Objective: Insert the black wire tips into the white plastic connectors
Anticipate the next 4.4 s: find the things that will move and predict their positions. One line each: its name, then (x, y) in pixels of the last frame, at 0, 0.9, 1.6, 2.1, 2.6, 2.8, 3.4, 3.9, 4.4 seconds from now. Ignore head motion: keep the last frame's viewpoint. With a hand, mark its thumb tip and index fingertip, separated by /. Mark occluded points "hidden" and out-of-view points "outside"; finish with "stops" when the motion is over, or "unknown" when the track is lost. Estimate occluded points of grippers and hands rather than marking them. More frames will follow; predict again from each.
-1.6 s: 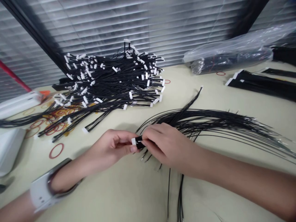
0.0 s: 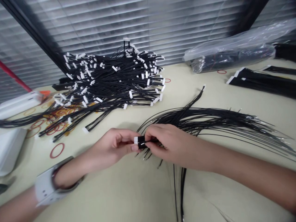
white connector with black wires: (140, 142) (138, 140) (138, 141) (139, 143) (139, 142) (139, 143) (139, 143) (136, 133) (137, 135)
left hand: (141, 147)/(146, 144) (140, 147)/(147, 140) (140, 148)/(145, 146) (139, 148)/(148, 145) (138, 146)/(149, 142) (139, 146)/(148, 146) (141, 147)/(149, 146) (136, 135)/(141, 133) (138, 139)/(142, 137)
right hand: (152, 142)/(153, 146) (150, 142)/(150, 144) (148, 144)/(148, 149) (147, 149)/(149, 152) (148, 145)/(148, 149) (147, 148)/(148, 151) (147, 142)/(149, 147) (152, 128)/(157, 133) (156, 134)/(149, 136)

